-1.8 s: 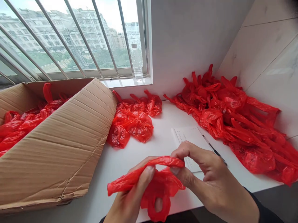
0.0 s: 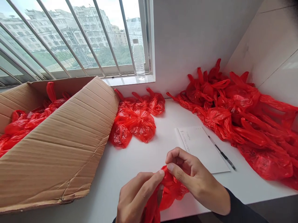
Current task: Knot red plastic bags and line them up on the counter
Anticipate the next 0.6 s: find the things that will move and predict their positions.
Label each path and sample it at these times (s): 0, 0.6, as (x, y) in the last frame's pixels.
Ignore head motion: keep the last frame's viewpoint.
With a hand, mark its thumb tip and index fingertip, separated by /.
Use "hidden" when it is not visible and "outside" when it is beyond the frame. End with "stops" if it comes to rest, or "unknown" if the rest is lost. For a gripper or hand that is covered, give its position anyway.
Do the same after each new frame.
red plastic bag: (167, 189) (158, 186)
left hand: (162, 189)/(168, 175) (130, 195)/(139, 180)
right hand: (170, 164)/(168, 168) (187, 161)/(179, 163)

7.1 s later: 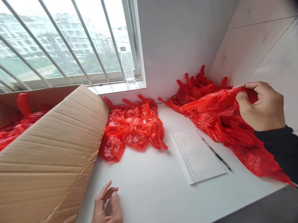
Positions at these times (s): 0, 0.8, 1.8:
red plastic bag: (219, 105) (168, 182) (159, 194)
left hand: (115, 192)/(108, 183) (161, 197)/(164, 189) (133, 201)/(127, 192)
right hand: (242, 91)/(235, 88) (182, 176)/(177, 176) (192, 171)/(192, 172)

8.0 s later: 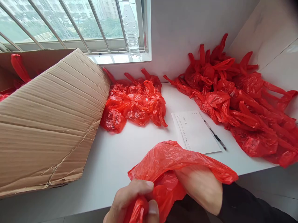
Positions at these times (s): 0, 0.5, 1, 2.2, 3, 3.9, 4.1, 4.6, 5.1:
red plastic bag: hidden hidden (164, 169) (148, 175) (153, 168) (149, 170) (144, 170) (127, 174) (104, 173)

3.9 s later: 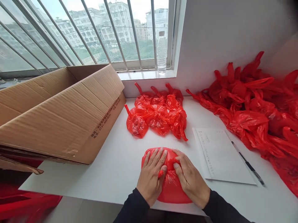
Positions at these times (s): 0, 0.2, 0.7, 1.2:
red plastic bag: (169, 177) (164, 175) (148, 175) (131, 167)
left hand: (165, 168)/(169, 154) (148, 154)/(151, 144) (142, 169)/(137, 155) (128, 159)/(113, 146)
right hand: (176, 164)/(170, 157) (178, 166)/(172, 164) (155, 200)/(151, 191) (161, 184)/(158, 183)

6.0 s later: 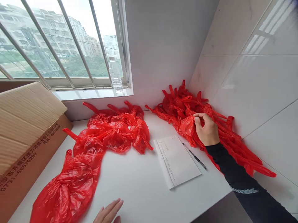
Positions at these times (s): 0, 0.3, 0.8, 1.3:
red plastic bag: (189, 128) (184, 137) (134, 206) (127, 212)
right hand: (197, 117)/(193, 116) (190, 127)/(186, 124) (150, 201)/(140, 197) (153, 187)/(146, 189)

